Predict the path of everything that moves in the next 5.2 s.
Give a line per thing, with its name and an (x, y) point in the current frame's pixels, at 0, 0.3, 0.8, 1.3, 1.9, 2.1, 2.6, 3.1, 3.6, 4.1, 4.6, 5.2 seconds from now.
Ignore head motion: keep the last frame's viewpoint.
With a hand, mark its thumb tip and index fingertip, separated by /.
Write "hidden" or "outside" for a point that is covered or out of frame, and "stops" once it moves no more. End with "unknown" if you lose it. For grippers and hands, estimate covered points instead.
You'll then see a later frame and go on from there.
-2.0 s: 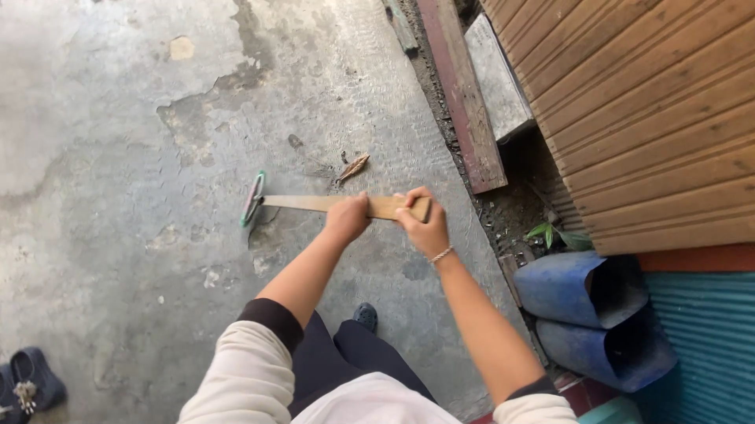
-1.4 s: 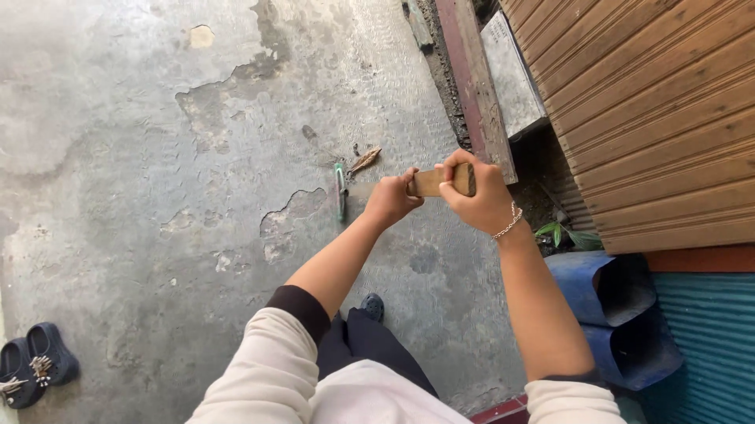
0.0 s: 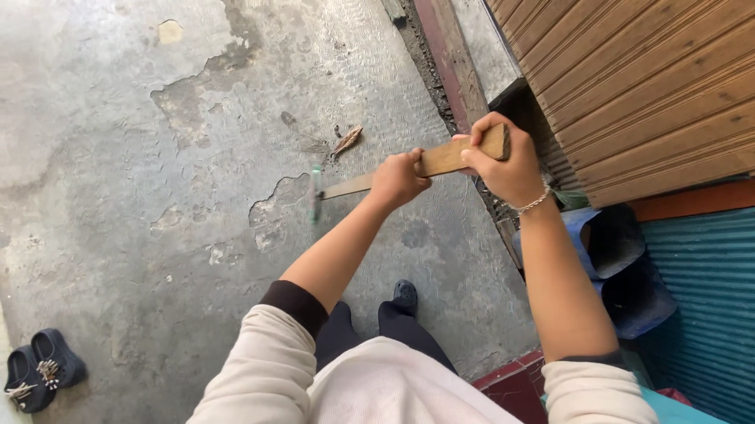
green broom with wooden handle: (363, 183) (314, 212) (449, 200) (423, 218) (480, 214) (472, 223) (374, 249) (390, 257) (531, 190) (373, 255) (481, 233) (426, 271)
left hand: (425, 183)/(419, 151) (363, 221)/(360, 195) (496, 199)/(487, 166) (468, 207)/(459, 192) (525, 200)/(516, 175) (518, 210)/(509, 177) (425, 229)/(415, 203) (437, 241)/(430, 222) (523, 202)/(509, 181) (403, 234)/(393, 222) (521, 207)/(508, 183) (466, 234)/(454, 223)
right hand: (465, 151)/(474, 144) (396, 208)/(404, 200) (545, 169)/(550, 165) (528, 180)/(536, 172) (591, 174)/(597, 167) (582, 189)/(588, 181) (469, 209)/(474, 201) (480, 223)/(483, 215) (578, 179)/(581, 170) (444, 219)/(447, 210) (578, 187)/(584, 179) (509, 208)/(512, 199)

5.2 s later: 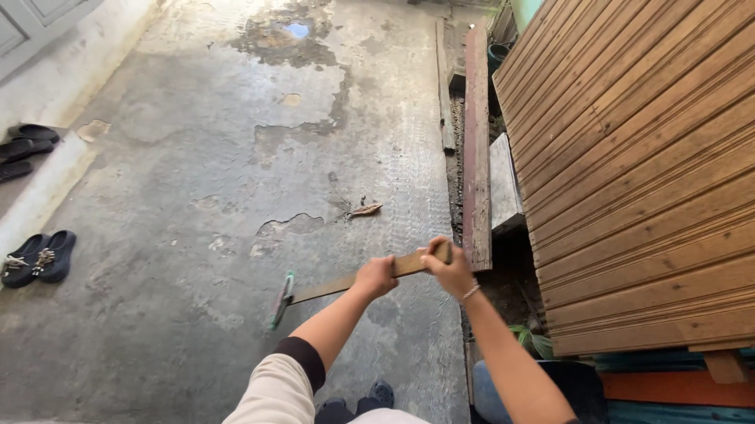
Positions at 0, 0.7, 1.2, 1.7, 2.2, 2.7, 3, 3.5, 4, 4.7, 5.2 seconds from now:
green broom with wooden handle: (344, 283) (352, 293) (336, 267) (335, 275) (489, 262) (346, 270) (378, 271) (484, 246) (435, 255) (534, 252) (487, 262)
left hand: (395, 281)/(390, 268) (407, 299)/(409, 271) (391, 278)/(398, 256) (376, 286)/(378, 268) (485, 278)/(482, 252) (380, 277)/(386, 266) (408, 284)/(414, 270) (516, 263)/(523, 241) (460, 273)/(464, 258) (557, 276)/(563, 251) (511, 286)/(514, 269)
right hand: (424, 257)/(428, 250) (428, 275)/(432, 269) (422, 257)/(427, 252) (404, 278)/(410, 271) (508, 256)/(512, 250) (416, 277)/(419, 266) (443, 283)/(450, 276) (559, 240)/(564, 240) (501, 264)/(510, 259) (615, 253)/(620, 254) (566, 271)/(574, 271)

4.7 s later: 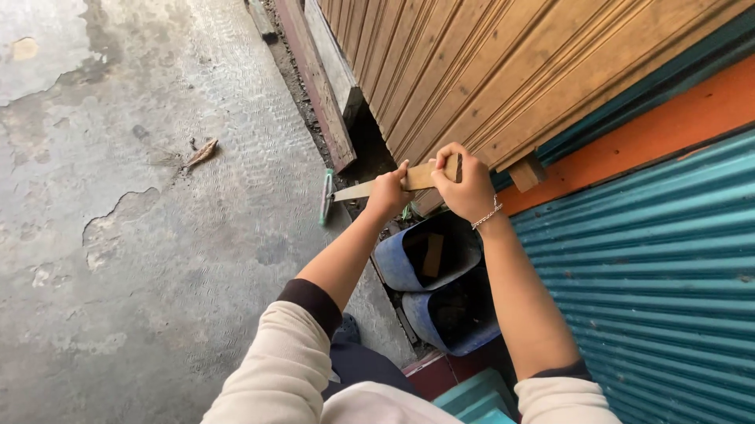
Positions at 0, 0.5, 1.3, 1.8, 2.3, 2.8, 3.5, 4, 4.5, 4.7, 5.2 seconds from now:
green broom with wooden handle: (363, 190) (323, 220) (366, 211) (311, 254) (382, 208) (319, 229) (362, 199) (149, 223) (142, 219) (155, 197) (93, 195)
left hand: (411, 193)/(408, 159) (373, 220)/(371, 198) (417, 214)/(416, 178) (365, 245)/(363, 219) (436, 206)/(428, 169) (371, 230)/(370, 201) (416, 205)/(411, 165) (217, 212)/(206, 183) (216, 213)/(209, 182) (232, 186)/(226, 152) (165, 191)/(167, 168)
right hand: (437, 167)/(444, 164) (403, 201)/(411, 195) (453, 183)/(459, 181) (394, 223)/(401, 216) (459, 180)/(464, 172) (402, 211)/(410, 206) (440, 180)/(446, 177) (215, 188)/(218, 179) (194, 180)/(195, 174) (188, 144)/(190, 140) (147, 178)/(153, 172)

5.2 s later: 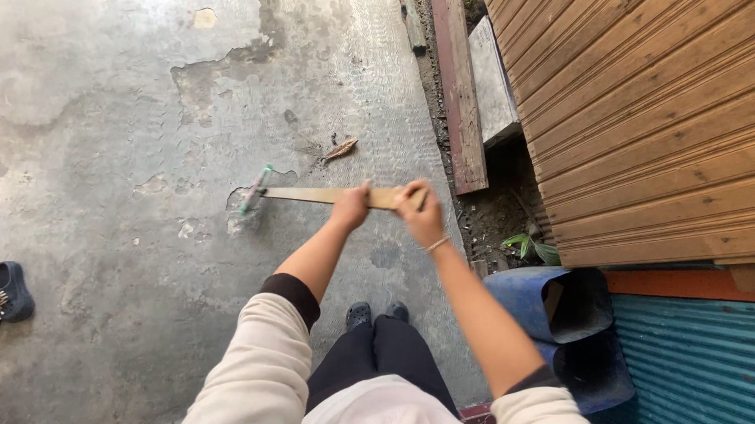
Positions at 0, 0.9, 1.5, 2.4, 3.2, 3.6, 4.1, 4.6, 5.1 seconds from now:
green broom with wooden handle: (323, 196) (404, 191) (354, 191) (274, 148) (314, 126) (347, 139) (330, 116) (368, 156) (388, 140)
left hand: (363, 200)/(368, 178) (449, 200)/(452, 166) (390, 193)/(395, 174) (324, 171)/(332, 157) (357, 145)/(370, 131) (389, 169)/(403, 147) (375, 150)/(390, 123) (405, 193)/(419, 167) (429, 167)/(443, 149)
right hand: (398, 197)/(405, 194) (503, 181)/(511, 177) (432, 182)/(437, 180) (350, 175)/(359, 171) (384, 140)/(394, 137) (424, 157)/(428, 154) (406, 132)/(414, 128) (442, 180)/(448, 177) (479, 159)/(487, 156)

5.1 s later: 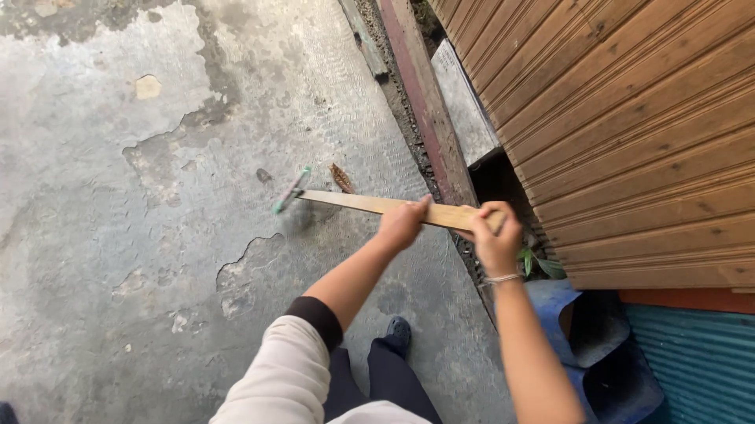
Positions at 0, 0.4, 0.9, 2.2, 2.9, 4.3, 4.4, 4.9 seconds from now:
green broom with wooden handle: (368, 204) (363, 203) (424, 203) (328, 200) (408, 219) (407, 205) (379, 200) (435, 235)
dry brown leaf: (341, 179) (341, 179) (379, 207) hidden (420, 205) stops
left hand: (417, 216)/(427, 194) (397, 219)/(409, 202) (471, 231)/(487, 198) (377, 214)/(383, 187) (463, 240)/(467, 204) (457, 223)/(472, 200) (422, 221)/(436, 197) (474, 255)/(487, 235)
right hand: (472, 216)/(480, 213) (440, 229)/(446, 227) (530, 233)/(539, 230) (417, 203)/(422, 201) (515, 232)/(522, 231) (522, 230)/(528, 230) (475, 224)/(480, 225) (534, 267)/(540, 266)

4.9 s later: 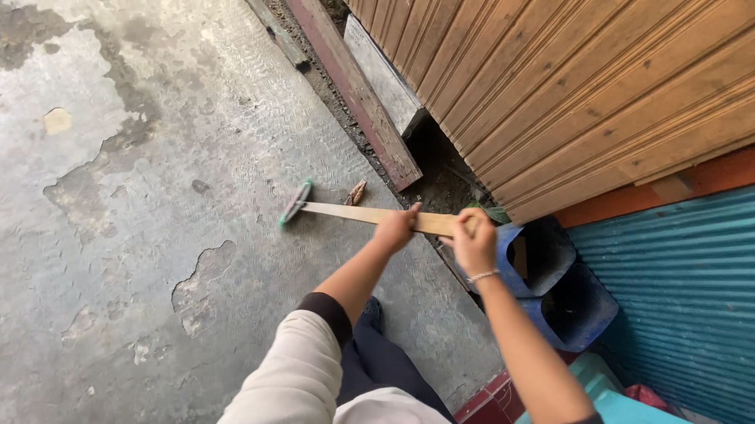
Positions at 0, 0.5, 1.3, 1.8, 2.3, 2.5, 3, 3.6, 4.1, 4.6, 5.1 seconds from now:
green broom with wooden handle: (366, 214) (339, 214) (313, 214) (269, 214) (353, 198) (355, 194) (305, 206) (405, 186) (320, 204) (407, 182) (315, 186)
dry brown leaf: (355, 194) (355, 194) (355, 194) (355, 194) (355, 194) (355, 194) (355, 194) (385, 182) (368, 180) stops
left hand: (411, 224)/(419, 203) (394, 222)/(400, 191) (372, 215)/(371, 174) (322, 215)/(326, 188) (401, 200)/(398, 165) (408, 194)/(405, 156) (342, 220)/(346, 191) (454, 200)/(459, 165) (356, 214)/(362, 188) (456, 190)/(463, 159) (352, 198)/(359, 176)
right hand: (454, 221)/(459, 219) (437, 206)/(441, 205) (385, 180)/(389, 178) (346, 202)/(352, 194) (432, 173)/(435, 169) (445, 165)/(451, 159) (382, 211)/(388, 205) (510, 180)/(518, 175) (398, 206)/(402, 202) (511, 169)/(517, 164) (375, 199)/(389, 191)

